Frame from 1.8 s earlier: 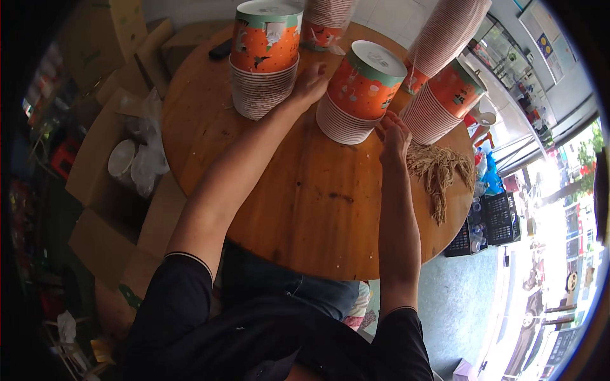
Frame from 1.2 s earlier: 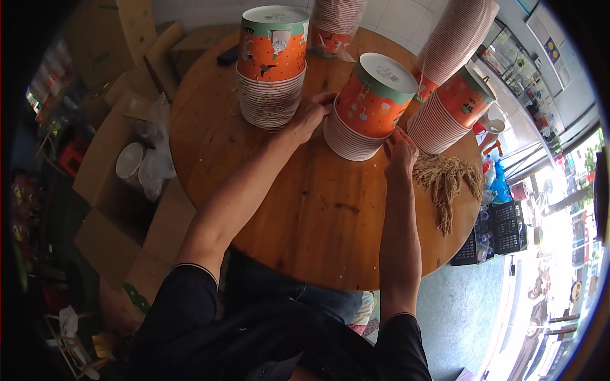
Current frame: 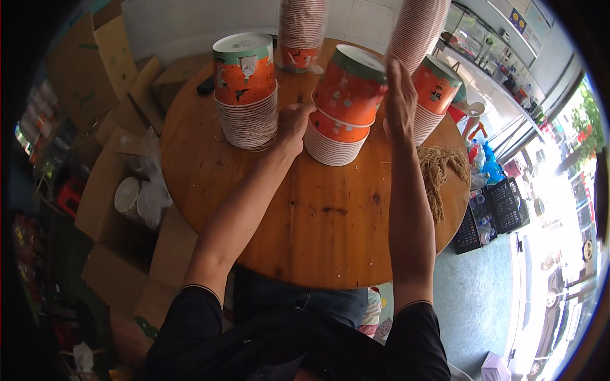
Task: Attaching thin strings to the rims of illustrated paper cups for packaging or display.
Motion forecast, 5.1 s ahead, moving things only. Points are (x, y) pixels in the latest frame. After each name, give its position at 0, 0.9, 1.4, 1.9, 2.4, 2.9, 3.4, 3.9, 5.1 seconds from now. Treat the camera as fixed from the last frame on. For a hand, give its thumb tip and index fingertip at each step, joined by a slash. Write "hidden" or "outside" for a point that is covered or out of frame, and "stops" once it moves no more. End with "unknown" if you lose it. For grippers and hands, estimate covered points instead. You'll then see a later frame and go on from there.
orange illustrated paper cup: (350, 86) (345, 205) (356, 210) (356, 210) (356, 210) (356, 210) (348, 212) (332, 243) (334, 254)
thin twine string: hidden hidden (421, 187) (400, 240) (382, 275) (383, 272) (379, 250) (363, 234) (371, 242)
left hand: (322, 105)/(318, 109) (300, 224)/(315, 225) (350, 286)/(366, 284) (376, 272)/(394, 258) (350, 280)/(359, 280) (321, 230)/(334, 215) (344, 219)/(344, 211) (331, 208)/(339, 207) (337, 235)/(335, 230)
right hand: (393, 62)/(388, 56) (412, 224)/(412, 222) (411, 179)/(415, 185) (377, 281)/(377, 284) (361, 277)/(351, 265) (369, 274)/(363, 277) (376, 254)/(374, 254) (365, 243)/(364, 240) (365, 237)/(364, 228)

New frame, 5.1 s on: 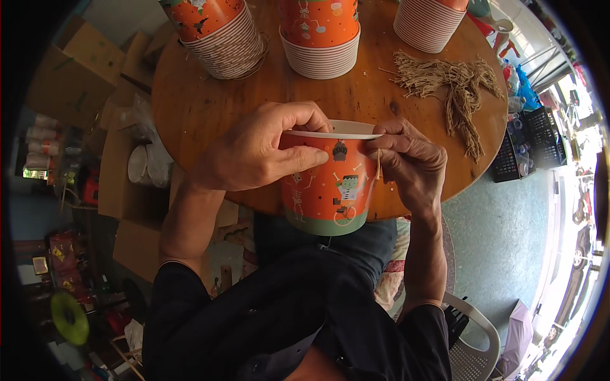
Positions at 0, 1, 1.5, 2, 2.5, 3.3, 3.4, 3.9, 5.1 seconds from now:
orange illustrated paper cup: (329, 181) (329, 189) (338, 149) (338, 111) (342, 109) (342, 113) (341, 113) (346, 116) (343, 109)
thin twine string: (379, 162) (375, 161) (384, 172) (394, 164) (389, 164) (399, 157) (399, 157) (391, 164) (386, 176)
left hand: (324, 155)/(324, 148) (330, 153)/(331, 149) (333, 150)/(345, 110) (355, 162)/(364, 126) (355, 162)/(363, 118) (356, 172)/(369, 129) (355, 172)/(371, 131) (358, 159)/(368, 153) (379, 154)/(374, 152)
right hand: (370, 155)/(368, 142) (367, 152)/(365, 141) (386, 121)/(380, 116) (378, 172)/(377, 169) (371, 169)/(372, 164) (369, 169)/(370, 163) (369, 170)/(370, 163) (368, 172)/(372, 170) (407, 182)/(406, 163)

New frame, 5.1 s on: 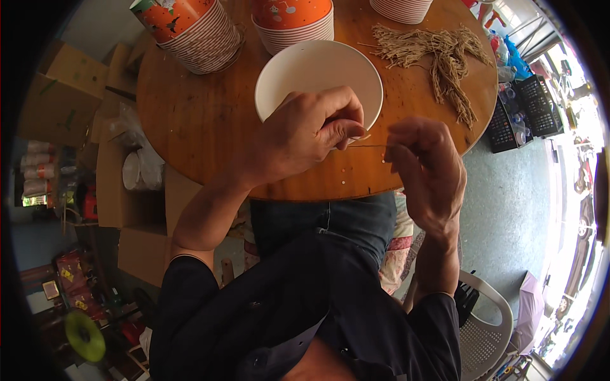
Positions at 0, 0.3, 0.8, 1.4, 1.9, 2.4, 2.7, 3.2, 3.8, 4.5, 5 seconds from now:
orange illustrated paper cup: (320, 84) (322, 87) (313, 81) (316, 80) (325, 80) stops
thin twine string: (372, 146) (372, 138) (379, 124) (370, 138) (374, 138) (366, 134) (363, 135) (358, 133) (357, 134) (361, 138) (365, 155)
left hand: (362, 124)/(357, 123) (365, 138)/(362, 140) (364, 128)/(357, 131) (364, 141)/(374, 123) (362, 138)/(367, 128) (361, 130)/(362, 126) (357, 127)/(355, 124) (349, 123)/(343, 125) (356, 121)/(353, 128) (354, 143)/(362, 131) (354, 148)/(358, 142)
right hand: (395, 150)/(391, 128) (401, 131)/(383, 127) (367, 148)/(377, 128) (372, 150)/(371, 145) (376, 143)/(371, 139) (362, 143)/(364, 134) (363, 141)/(366, 137) (363, 139)/(366, 134) (364, 142)/(366, 133) (372, 145)/(376, 142) (376, 161)/(378, 158)

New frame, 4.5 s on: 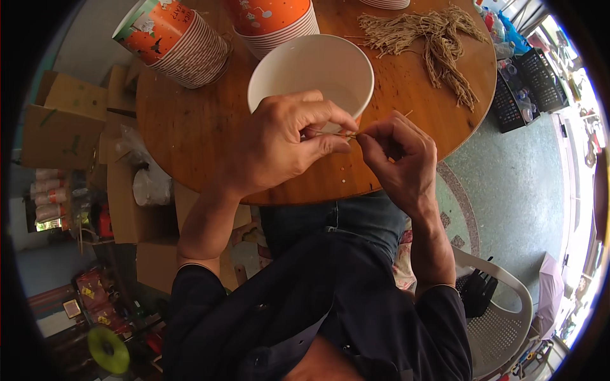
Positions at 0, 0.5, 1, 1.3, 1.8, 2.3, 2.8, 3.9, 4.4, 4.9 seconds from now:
orange illustrated paper cup: (312, 80) (308, 81) (312, 91) (315, 88) (325, 94) (329, 91) (319, 86) (324, 86) stops
thin twine string: (351, 135) (356, 153) (386, 156) (370, 163) (396, 103) (399, 89) (397, 63) (377, 79) (380, 58) (378, 59)
left hand: (343, 141)/(349, 128) (345, 147)/(346, 141) (321, 143)/(327, 147) (299, 140)/(301, 138) (252, 102)/(263, 104) (367, 149)/(377, 124) (307, 113)/(305, 106) (331, 132)/(320, 126) (323, 126)/(345, 101) (327, 124)/(359, 109)
right hand: (364, 140)/(368, 137) (368, 157)/(370, 154) (446, 160)/(429, 164) (453, 196)/(436, 184) (517, 156)/(534, 124) (509, 114)/(500, 95) (506, 116)/(489, 114) (355, 146)/(348, 157) (354, 145)/(345, 152) (364, 146)/(352, 146)

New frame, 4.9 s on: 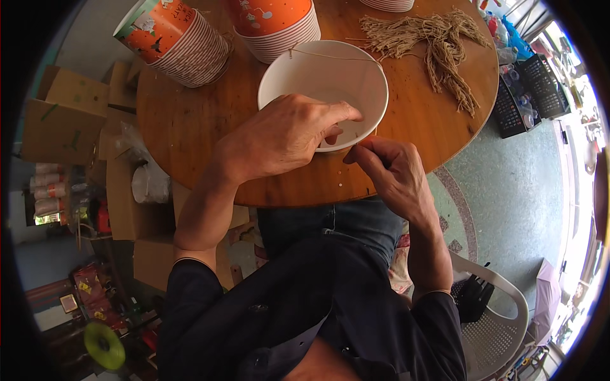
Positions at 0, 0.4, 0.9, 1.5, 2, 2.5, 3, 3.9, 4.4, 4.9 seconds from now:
orange illustrated paper cup: (325, 90) (325, 90) (327, 89) (318, 95) (308, 84) (310, 87) (306, 86) (305, 85) (299, 79) (305, 84)
thin twine string: (378, 63) (376, 65) (379, 65) (391, 96) (330, 98) (339, 99) (348, 95) (350, 105) (335, 99) (339, 101)
left hand: (325, 127)/(358, 113) (334, 129)/(366, 118) (346, 138)/(360, 131) (317, 124)/(315, 124) (317, 120)/(323, 128) (334, 131)/(331, 130) (328, 130)/(328, 137) (336, 121)/(334, 127) (338, 132)/(339, 120) (341, 142)/(340, 132)
right hand: (362, 151)/(350, 150) (363, 148)/(350, 147) (362, 149)/(349, 148) (394, 146)/(397, 140) (349, 140)/(346, 131) (361, 123)/(360, 117) (363, 123)/(358, 115) (346, 144)/(346, 133) (349, 154)/(347, 147) (359, 142)/(353, 136)

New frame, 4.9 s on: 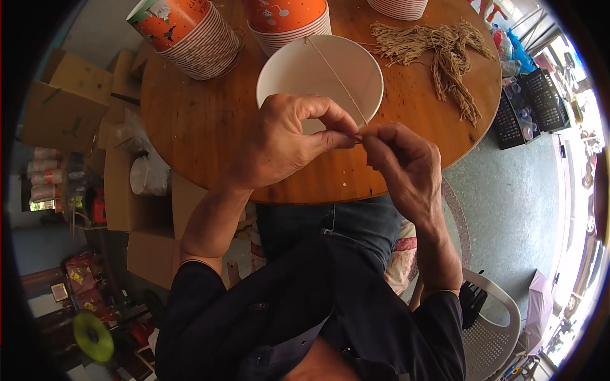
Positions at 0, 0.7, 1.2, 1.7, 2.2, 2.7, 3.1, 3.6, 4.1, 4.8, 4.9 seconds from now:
orange illustrated paper cup: (320, 82) (319, 80) (341, 84) (337, 82) (334, 82) (334, 82) (334, 83) (334, 84) (328, 91) (333, 93) (336, 98)
thin twine string: (352, 101) (348, 105) (361, 103) (357, 98) (347, 101) (353, 103) (354, 104) (369, 97) (357, 101) (379, 111) (399, 93)
left hand: (351, 141)/(351, 131) (344, 130)/(340, 126) (342, 131)/(346, 125) (335, 126)/(342, 120) (342, 133)/(337, 132) (348, 127)/(339, 128) (344, 126)/(341, 127) (325, 127)/(338, 120) (361, 156)/(361, 148) (353, 153)/(347, 146) (338, 158)/(333, 156)
right hand: (368, 142)/(363, 136) (356, 143)/(361, 136) (356, 143)/(358, 138) (351, 136)/(355, 132) (356, 139)/(359, 130) (350, 146)/(362, 133) (354, 140)/(361, 134) (377, 135)/(378, 134) (380, 143)/(383, 140) (396, 136)/(398, 129) (416, 131)/(421, 126)

